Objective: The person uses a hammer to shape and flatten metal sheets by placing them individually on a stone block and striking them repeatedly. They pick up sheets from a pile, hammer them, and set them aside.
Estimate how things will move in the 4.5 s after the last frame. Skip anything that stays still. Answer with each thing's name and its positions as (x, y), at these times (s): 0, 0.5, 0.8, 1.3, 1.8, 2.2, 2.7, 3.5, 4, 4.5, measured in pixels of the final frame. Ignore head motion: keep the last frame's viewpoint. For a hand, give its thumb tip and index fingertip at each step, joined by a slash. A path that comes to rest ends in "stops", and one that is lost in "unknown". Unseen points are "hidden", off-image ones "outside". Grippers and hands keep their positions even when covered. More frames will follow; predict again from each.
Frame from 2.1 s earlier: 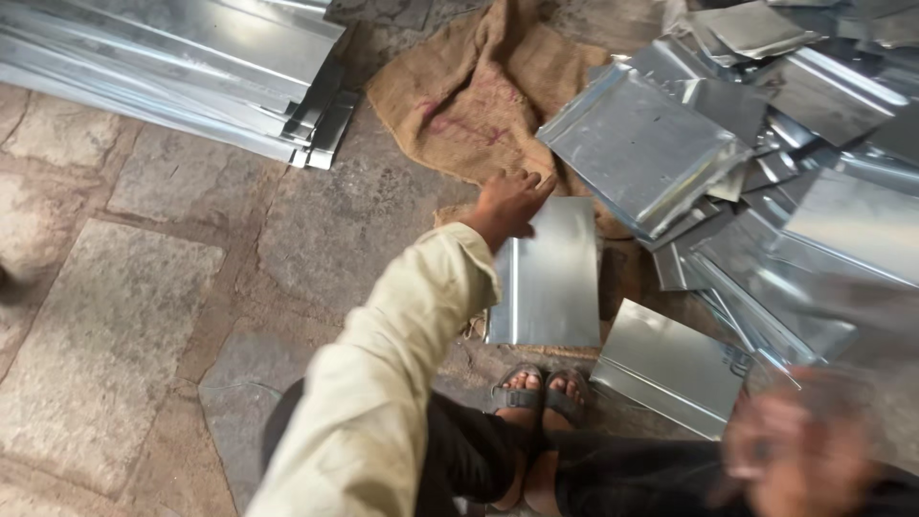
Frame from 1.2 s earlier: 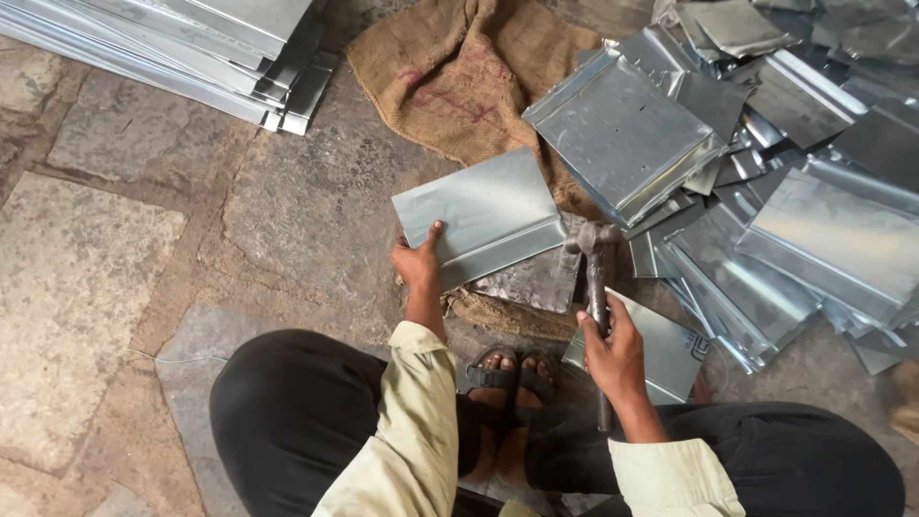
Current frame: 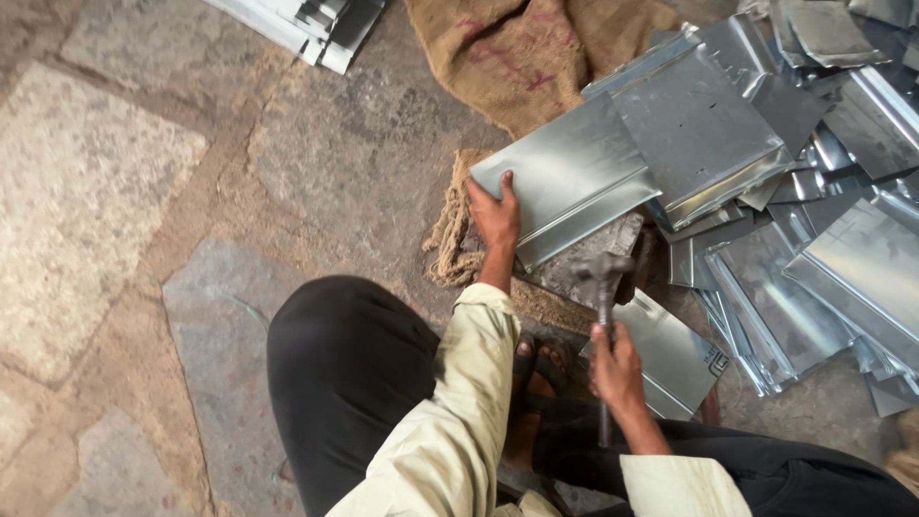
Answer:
ball-peen hammer: (605, 327) (803, 433) (582, 316) (579, 305) (737, 364) outside (835, 299) outside (864, 327) (640, 275)
ridged galvanized metal sheet: (563, 181) (566, 177) (569, 179) (557, 182) (564, 183) (563, 176) (560, 190) (563, 192) (561, 193) (548, 193)
right hand: (595, 326)/(594, 329) (721, 405)/(700, 369) (606, 330)/(607, 335) (586, 332)/(587, 349) (631, 327)/(625, 335) (909, 450)/(804, 401) (776, 352)/(732, 348) (917, 460)/(840, 394) (815, 384)/(760, 363) (642, 331)/(624, 346)

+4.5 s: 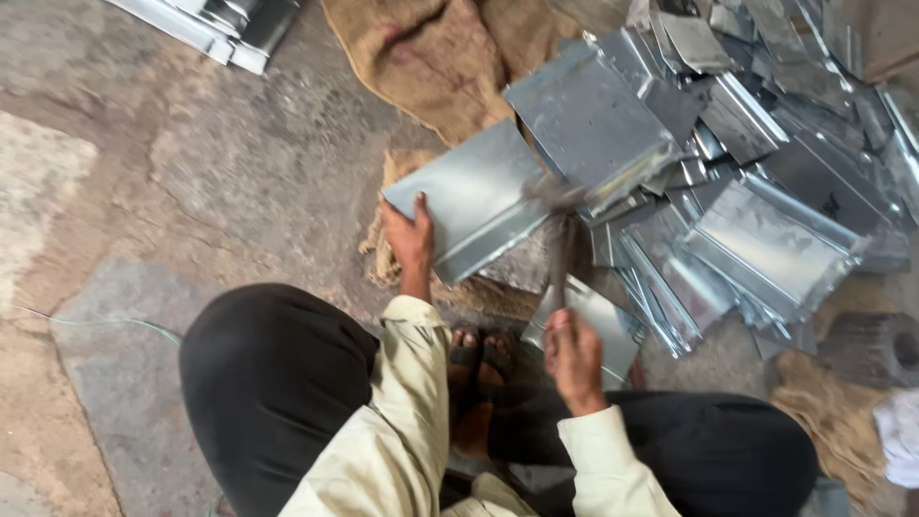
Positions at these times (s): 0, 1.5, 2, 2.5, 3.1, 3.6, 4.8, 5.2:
ball-peen hammer: (559, 266) (845, 357) (791, 263) (594, 271) (580, 292) (584, 286) (592, 261) (573, 266)
ridged galvanized metal sheet: (470, 200) (469, 211) (470, 208) (468, 212) (476, 241) (468, 226) (477, 203) (478, 203)
left hand: (421, 195)/(397, 192) (416, 203)/(387, 200) (415, 203)/(388, 200) (413, 209)/(382, 204) (434, 251)/(405, 244) (422, 238)/(398, 235) (430, 208)/(406, 199) (432, 203)/(404, 195)
right hand: (565, 315)/(551, 332) (734, 338)/(704, 323) (706, 327)/(667, 313) (585, 304)/(571, 320) (576, 317)/(568, 317) (581, 311)/(572, 323) (593, 297)/(584, 306) (575, 293)/(570, 307)

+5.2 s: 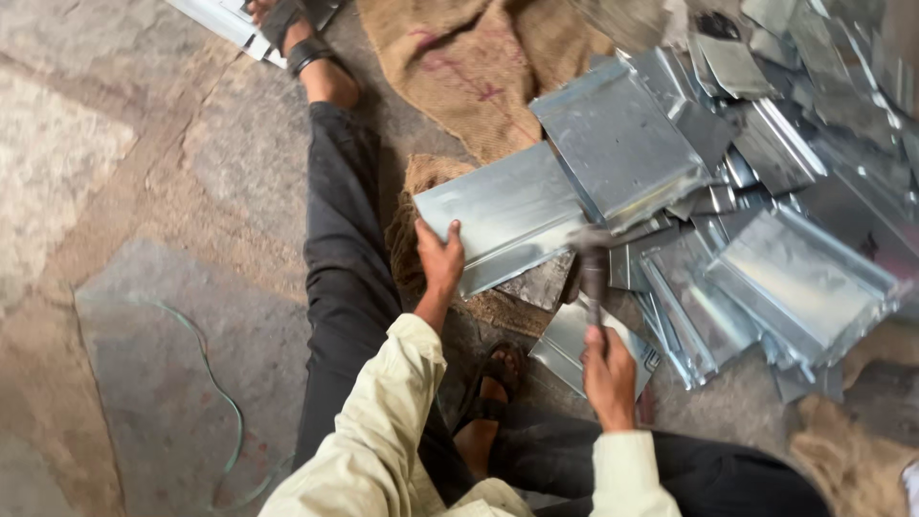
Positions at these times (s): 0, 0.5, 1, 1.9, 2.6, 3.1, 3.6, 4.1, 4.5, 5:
ball-peen hammer: (595, 294) (611, 297) (701, 297) (621, 301) (628, 286) (556, 305) (658, 313) (580, 299) (546, 280) (581, 271)
ridged galvanized metal sheet: (501, 217) (509, 210) (520, 195) (520, 194) (522, 179) (523, 186) (520, 168) stops
left hand: (454, 213)/(426, 202) (462, 215)/(437, 207) (467, 201)/(437, 190) (468, 200)/(439, 192) (471, 198)/(438, 193) (457, 177)/(441, 179) (453, 164)/(437, 164) (451, 159)/(437, 160) (454, 159)/(434, 159) (458, 167)/(433, 165)
right hand: (593, 323)/(586, 336) (599, 332)/(588, 343) (646, 345)/(620, 344) (595, 339)/(580, 335) (614, 337)/(597, 342) (555, 332)/(561, 335) (611, 331)/(604, 327) (562, 320)/(560, 329) (553, 309)/(558, 313) (572, 300)/(573, 304)

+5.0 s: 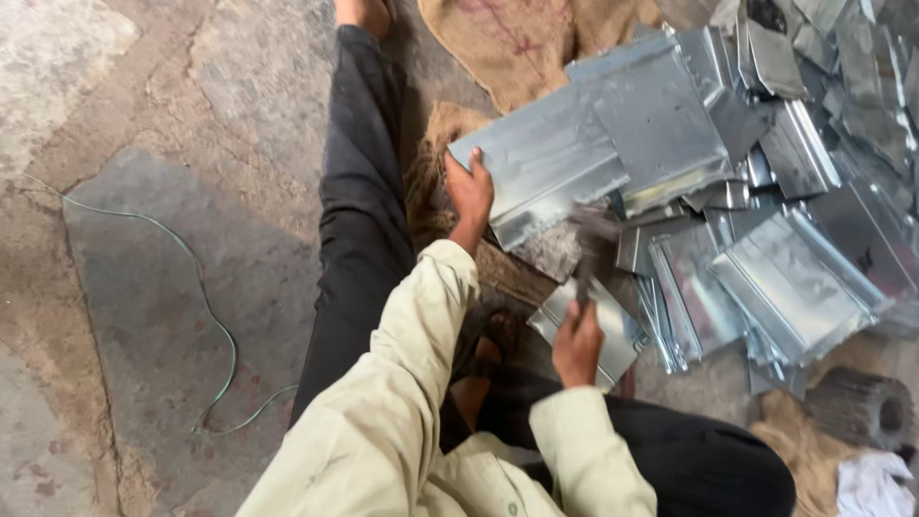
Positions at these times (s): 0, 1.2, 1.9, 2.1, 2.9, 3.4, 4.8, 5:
ball-peen hammer: (584, 280) (697, 388) (650, 358) (633, 350) (589, 343) (612, 340) (812, 442) (591, 327)
ridged galvanized metal sheet: (538, 167) (541, 267) (535, 270) (524, 251) (517, 294) (514, 291) (519, 282) (515, 282)
left hand: (476, 158)/(451, 151) (433, 238)/(411, 235) (489, 233)/(436, 224) (491, 209)/(459, 190) (548, 286)/(545, 247) (543, 285)/(542, 243) (561, 331)/(539, 243) (562, 334)/(540, 243)
right hand: (572, 306)/(570, 310) (687, 395)/(659, 398) (645, 373)/(617, 377) (630, 371)/(604, 376) (588, 369)/(570, 381) (608, 362)/(595, 369) (730, 444)/(687, 411) (593, 360)/(581, 384)

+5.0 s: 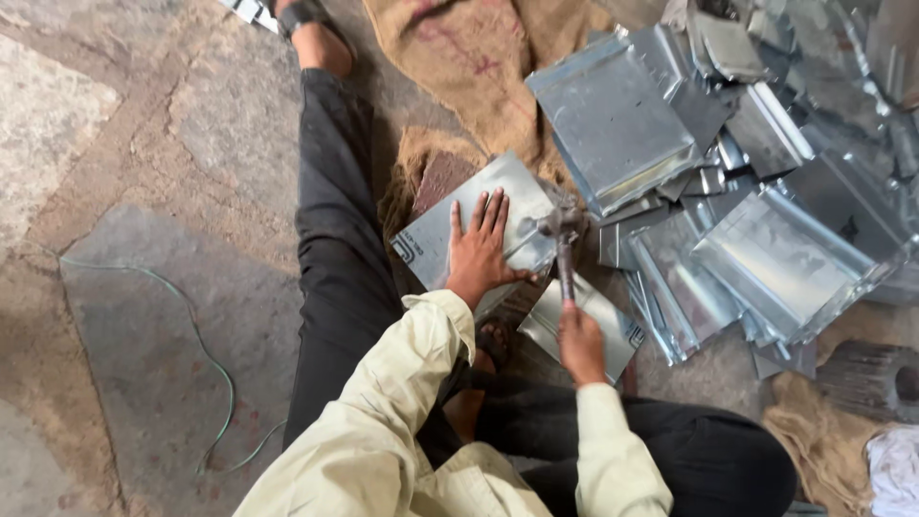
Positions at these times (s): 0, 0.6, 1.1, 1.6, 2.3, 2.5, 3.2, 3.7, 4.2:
ball-peen hammer: (566, 273) (568, 275) (599, 262) (603, 251) (608, 248) (585, 247) (598, 268) (575, 277) (613, 275)
ridged galvanized metal sheet: (481, 237) (487, 238) (487, 236) (489, 226) (486, 230) (486, 221) (490, 240) (484, 239) (471, 193)
left hand: (536, 283)/(503, 197) (538, 276)/(505, 191) (539, 272)/(505, 188) (542, 268)/(508, 183) (539, 273)/(504, 189) (541, 268)/(506, 185) (539, 275)/(508, 192) (537, 280)/(504, 203) (514, 223)/(511, 185)
right hand: (570, 305)/(562, 329) (576, 303)/(571, 324) (603, 292)/(590, 317) (607, 284)/(591, 307) (610, 273)/(593, 296) (587, 268)/(584, 283) (603, 299)/(593, 325) (577, 301)/(578, 315) (614, 307)/(591, 326)

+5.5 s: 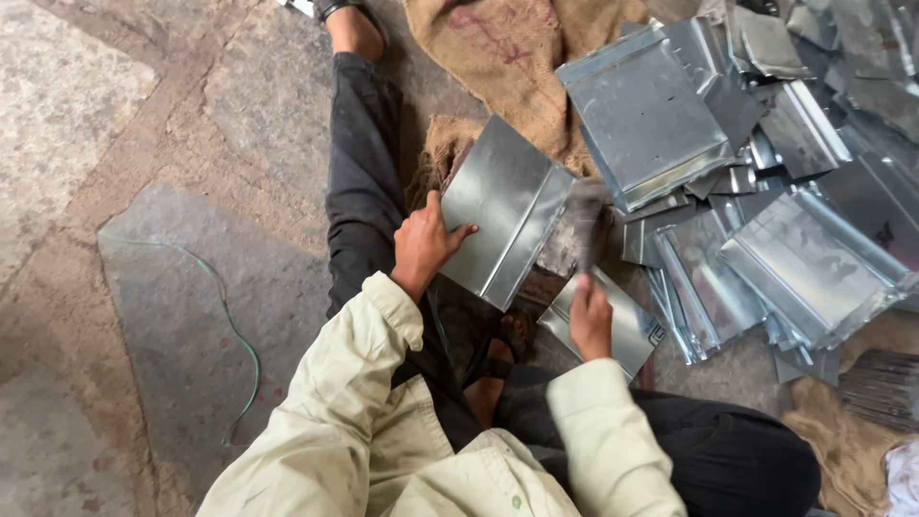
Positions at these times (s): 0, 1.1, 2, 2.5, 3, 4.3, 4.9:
ball-peen hammer: (586, 251) (587, 256) (582, 262) (578, 286) (598, 271) (571, 316) (556, 293)
ridged galvanized metal sheet: (501, 211) (512, 191) (508, 173) (515, 164) (521, 150) (516, 171) (513, 175)
left hand: (476, 231)/(434, 210) (487, 199)/(443, 174) (490, 189)/(446, 171) (493, 183)/(450, 171) (495, 163)/(447, 143) (504, 200)/(457, 187) (506, 206)/(455, 193)
right hand: (590, 277)/(580, 291) (586, 283)/(575, 307) (587, 283)/(575, 308) (576, 308)/(564, 327) (596, 304)/(580, 327) (566, 327)/(557, 343) (552, 313)/(551, 323)

